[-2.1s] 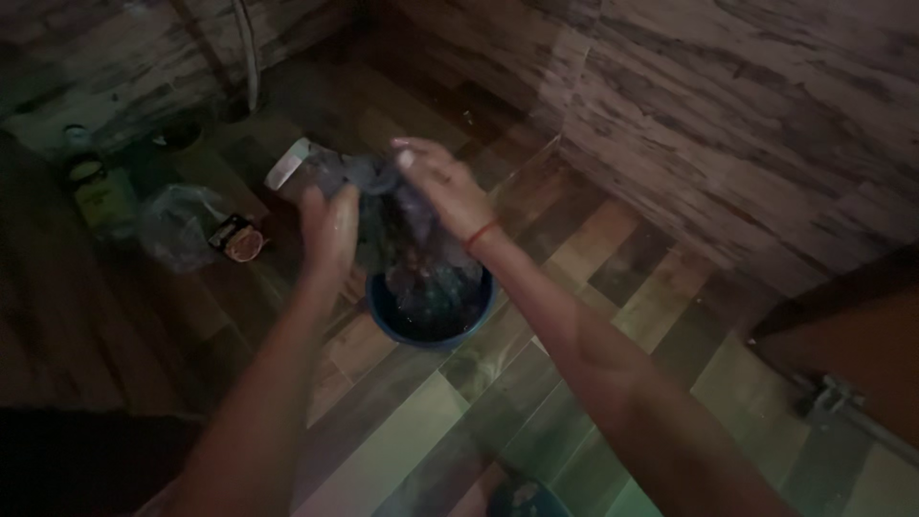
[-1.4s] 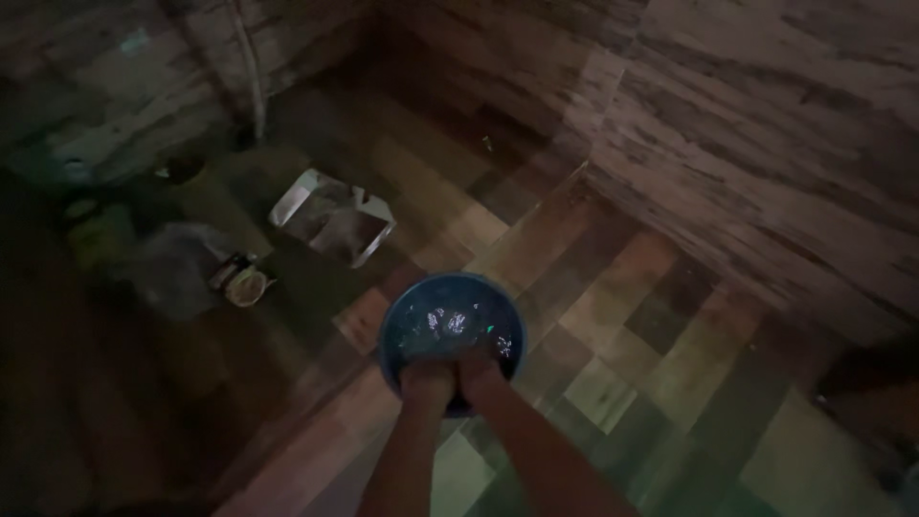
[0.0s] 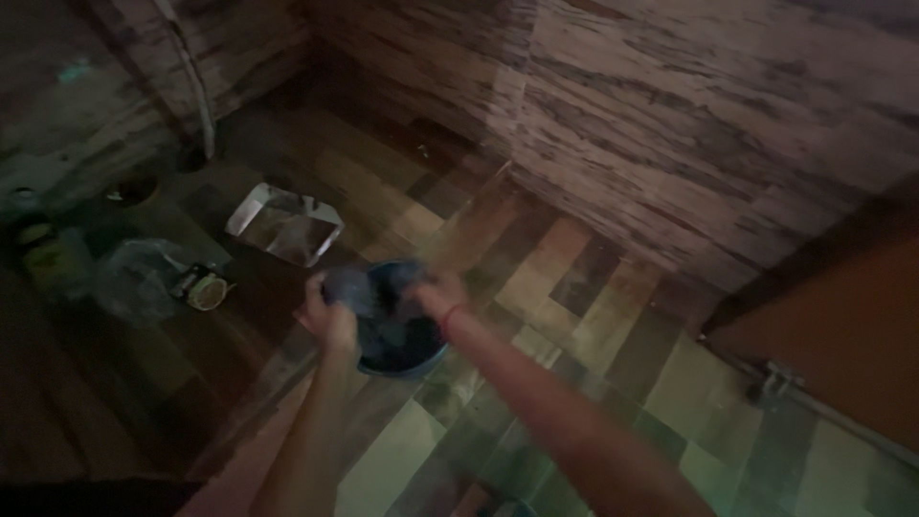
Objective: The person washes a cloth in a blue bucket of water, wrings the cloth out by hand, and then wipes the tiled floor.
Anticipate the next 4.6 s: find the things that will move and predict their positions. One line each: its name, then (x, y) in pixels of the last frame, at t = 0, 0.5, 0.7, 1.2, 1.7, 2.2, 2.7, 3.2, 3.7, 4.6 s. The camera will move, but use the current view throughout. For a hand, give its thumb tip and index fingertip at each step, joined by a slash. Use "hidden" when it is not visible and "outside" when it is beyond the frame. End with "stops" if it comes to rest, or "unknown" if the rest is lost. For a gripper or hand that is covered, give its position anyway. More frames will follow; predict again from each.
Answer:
grey cloth: (376, 294) (379, 264) (368, 269) (395, 308) (386, 303) (392, 304) (400, 305) (398, 311) (382, 282) (370, 300)
left hand: (342, 289)/(327, 273) (357, 226)/(353, 211) (347, 256)/(348, 244) (363, 298)/(379, 307) (351, 285)/(388, 285) (351, 278)/(325, 294) (399, 279)/(391, 283) (374, 286)/(394, 289) (374, 255)/(395, 264) (371, 245)/(377, 220)
right hand: (405, 289)/(406, 283) (360, 298)/(397, 243) (388, 278)/(398, 267) (421, 289)/(417, 265) (391, 301)/(390, 272) (413, 322)/(407, 301) (414, 286)/(412, 292) (378, 296)/(393, 290) (364, 269)/(370, 260) (390, 286)/(352, 297)

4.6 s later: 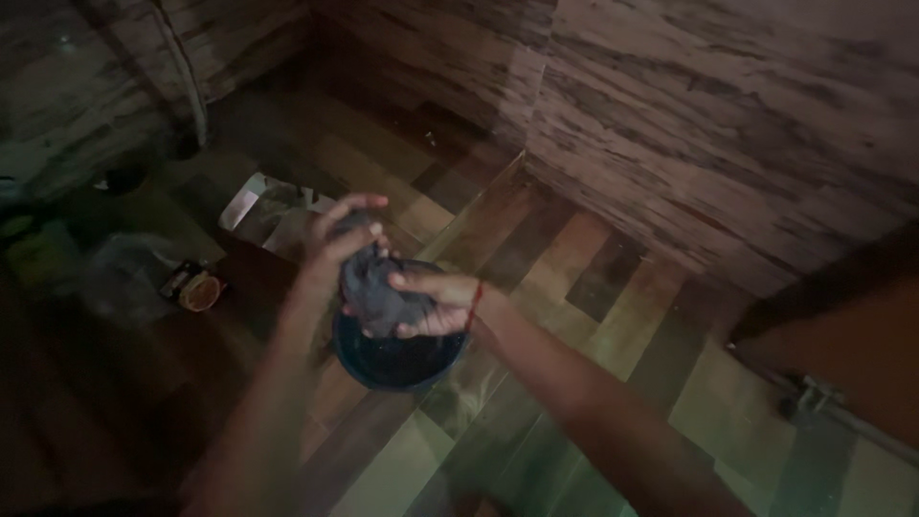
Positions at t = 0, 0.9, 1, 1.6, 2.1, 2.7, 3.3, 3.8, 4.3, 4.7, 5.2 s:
grey cloth: (376, 287) (417, 294) (418, 295) (401, 296) (390, 293) (358, 295) (386, 267) (410, 275) (373, 305) (351, 336) (273, 447)
left hand: (378, 228)/(384, 200) (426, 268)/(417, 262) (427, 271)/(417, 266) (369, 253)/(349, 260) (380, 279)/(382, 280) (322, 284)/(329, 278) (415, 267)/(457, 234) (428, 250)/(427, 232) (366, 238)/(343, 238) (321, 316)/(333, 314) (233, 470)/(242, 435)
right hand: (398, 273)/(357, 283) (374, 348)/(394, 328) (372, 371)/(387, 345) (418, 294)/(426, 285) (381, 287)/(399, 273) (339, 299)/(347, 294) (346, 358)/(328, 349) (367, 340)/(354, 332) (384, 364)/(360, 359) (346, 319)/(379, 280) (294, 430)/(304, 401)

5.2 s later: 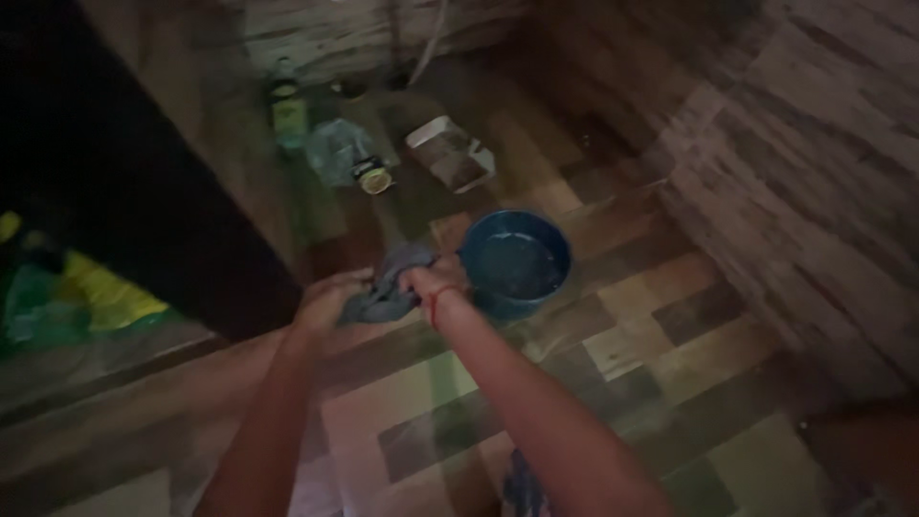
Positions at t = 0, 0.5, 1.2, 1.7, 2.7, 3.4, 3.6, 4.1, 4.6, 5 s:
grey cloth: (388, 287) (226, 382) (83, 444) (41, 426) outside outside outside outside outside outside
left hand: (364, 283)/(371, 269) (217, 349)/(219, 362) (9, 434)/(11, 470) outside outside outside outside outside outside outside
right hand: (406, 283)/(417, 270) (216, 325)/(229, 301) (106, 402)/(105, 377) outside/(24, 364) outside outside outside outside outside outside

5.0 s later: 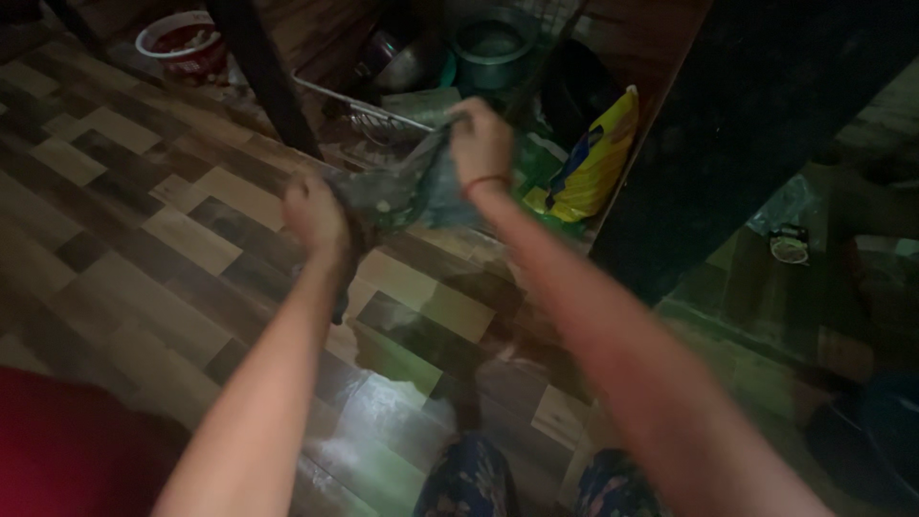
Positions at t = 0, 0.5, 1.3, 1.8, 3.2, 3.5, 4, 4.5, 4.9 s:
grey cloth: (395, 201) (409, 332) (400, 327) (410, 326) (414, 257) (420, 297) (453, 367) (456, 352) (452, 294)
left hand: (310, 178)/(316, 180) (323, 246)/(278, 243) (419, 350)/(403, 328) (425, 344)/(410, 324) (411, 261)/(401, 238) (423, 307)/(411, 280) (462, 382)/(441, 350) (462, 358)/(439, 327) (458, 296)/(437, 269)
right hand: (461, 123)/(452, 116) (404, 213)/(412, 194) (434, 343)/(432, 315) (427, 344)/(425, 317) (414, 253)/(413, 234) (430, 301)/(425, 278) (471, 375)/(461, 345) (464, 350)/(451, 322) (458, 289)/(449, 267)

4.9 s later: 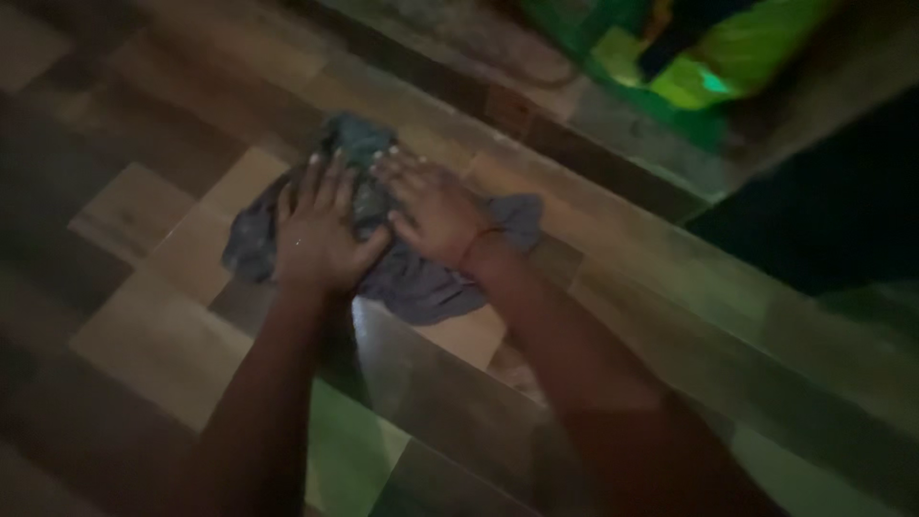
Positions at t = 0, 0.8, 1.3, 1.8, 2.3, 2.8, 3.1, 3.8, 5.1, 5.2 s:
grey cloth: (370, 230) (347, 283) outside outside (68, 424) (33, 358) (77, 450) outside outside outside
left hand: (387, 229)/(349, 168) (361, 297)/(322, 242) outside outside (99, 422)/(13, 370) (56, 353)/outside (100, 452)/(32, 422) outside outside outside
right hand: (389, 216)/(371, 167) (367, 286)/(358, 227) outside outside (114, 412)/(40, 358) (61, 336)/(4, 293) (112, 422)/(63, 381) outside outside outside

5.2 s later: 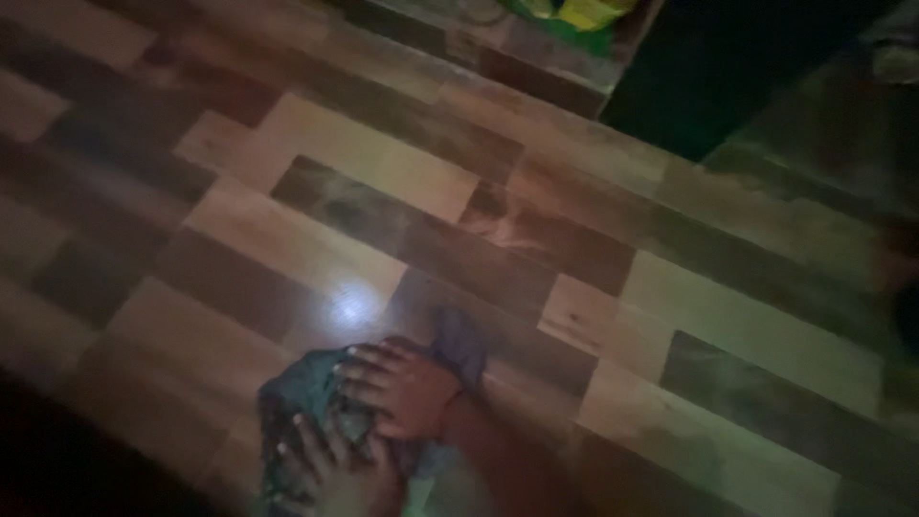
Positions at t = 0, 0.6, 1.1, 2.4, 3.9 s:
grey cloth: (359, 416) (460, 433) (475, 443) (502, 147) (638, 260)
left hand: (370, 429)/(326, 407) (488, 446)/(456, 397) (491, 437)/(468, 389) (512, 149)/(497, 114) (638, 279)/(633, 235)
right hand: (376, 423)/(342, 388) (487, 436)/(476, 384) (506, 436)/(500, 388) (527, 141)/(533, 115) (653, 281)/(676, 230)

